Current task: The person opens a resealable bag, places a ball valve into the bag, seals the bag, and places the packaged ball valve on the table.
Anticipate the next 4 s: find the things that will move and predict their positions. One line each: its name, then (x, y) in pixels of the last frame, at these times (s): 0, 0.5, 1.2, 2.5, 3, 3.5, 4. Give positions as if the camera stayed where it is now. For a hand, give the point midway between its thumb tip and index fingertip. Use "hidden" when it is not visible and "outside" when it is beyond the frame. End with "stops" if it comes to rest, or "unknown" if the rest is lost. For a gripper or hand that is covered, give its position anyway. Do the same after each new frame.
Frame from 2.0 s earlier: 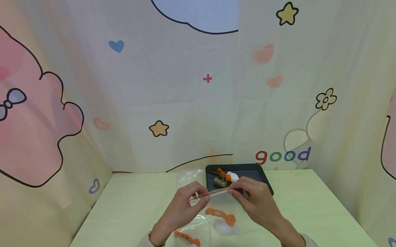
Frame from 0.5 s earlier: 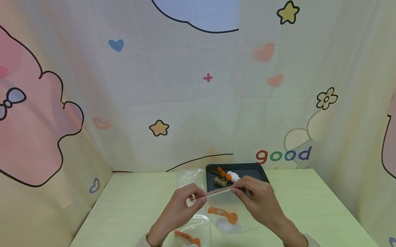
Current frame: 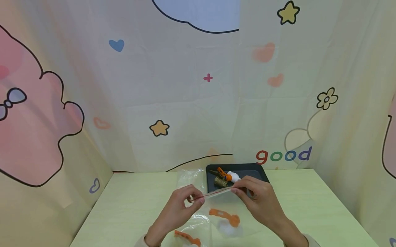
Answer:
clear zip bag containing a white and orange ball valve: (228, 214) (226, 213) (227, 213) (224, 218) (231, 229) (231, 238) (232, 241)
left hand: (206, 196) (203, 195) (200, 196) (200, 198) (206, 209) (207, 220) (207, 227)
right hand: (231, 187) (231, 187) (234, 186) (244, 194) (253, 206) (254, 217) (254, 225)

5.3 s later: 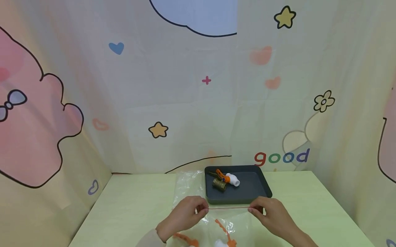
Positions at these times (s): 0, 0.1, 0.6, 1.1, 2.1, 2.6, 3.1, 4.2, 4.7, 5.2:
left hand: (208, 206) (209, 205) (208, 204) (207, 199) (197, 185) (197, 187) (196, 194) (189, 188) (183, 178) (184, 174)
right hand: (246, 205) (246, 204) (243, 205) (241, 202) (232, 193) (227, 203) (224, 211) (225, 207) (226, 197) (221, 189)

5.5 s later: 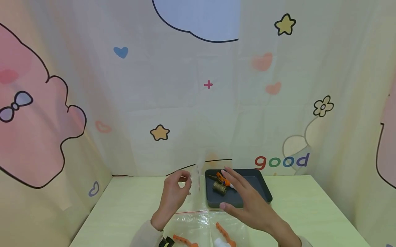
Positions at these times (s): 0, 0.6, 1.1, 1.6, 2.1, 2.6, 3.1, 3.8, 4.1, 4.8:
clear zip bag with red seal line: (193, 183) (214, 178) (217, 180) (215, 183) (219, 183) (218, 182) (218, 187) (209, 199) (205, 201) (202, 203)
left hand: (193, 175) (211, 178) (217, 181) (216, 182) (207, 184) (201, 186) (206, 186) (201, 188) (197, 188) (195, 189)
right hand: (221, 184) (218, 180) (221, 179) (226, 179) (235, 180) (237, 181) (231, 186) (230, 188) (229, 186) (224, 178)

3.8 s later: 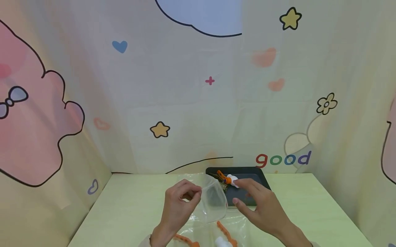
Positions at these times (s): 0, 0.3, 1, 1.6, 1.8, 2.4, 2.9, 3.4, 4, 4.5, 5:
clear zip bag with red seal line: (211, 199) (207, 202) (204, 203) (203, 204) (204, 204) (205, 206) (205, 208) (204, 208) stops
white ball valve with orange handle: (230, 180) (230, 180) (230, 180) (230, 180) (230, 180) (230, 180) (226, 177) (227, 178) (232, 180) (237, 185) (239, 189)
left hand: (202, 188) (199, 187) (196, 189) (196, 190) (197, 190) (198, 192) (199, 194) stops
right hand: (232, 188) (231, 186) (225, 177) unknown

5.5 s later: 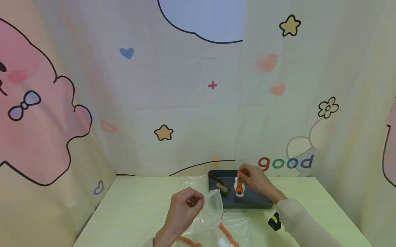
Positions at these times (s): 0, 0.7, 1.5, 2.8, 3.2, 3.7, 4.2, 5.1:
clear zip bag with red seal line: (209, 211) (211, 209) (212, 206) (215, 206) (217, 204) (219, 206) (219, 209) (218, 215)
white ball valve with orange handle: (239, 187) (239, 179) (239, 176) (223, 195) (221, 198) (222, 203) (219, 212) (215, 226)
left hand: (204, 195) (206, 192) (206, 190) (211, 188) (212, 189) (215, 190) stops
right hand: (236, 172) (238, 167) (244, 169) (227, 190) (223, 192) (220, 194) (219, 201) (219, 205)

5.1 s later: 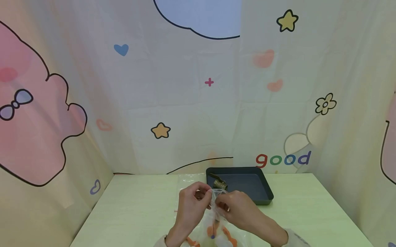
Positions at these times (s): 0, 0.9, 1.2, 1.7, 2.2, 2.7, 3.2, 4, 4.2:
clear zip bag with red seal line: (215, 213) (216, 207) (216, 205) (213, 206) (215, 207) (223, 211) (225, 212) (222, 219) (221, 221)
white ball valve with orange handle: (212, 225) (210, 216) (211, 214) (210, 215) (215, 215) (223, 217) (224, 219) (222, 225) (220, 227)
left hand: (213, 186) (206, 180) (206, 179) (205, 180) (202, 181) (204, 180) (219, 181) (224, 191) (223, 191)
right hand: (216, 203) (228, 198) (225, 202) (221, 194) (224, 187) (231, 187) (231, 186) (227, 191) (225, 191)

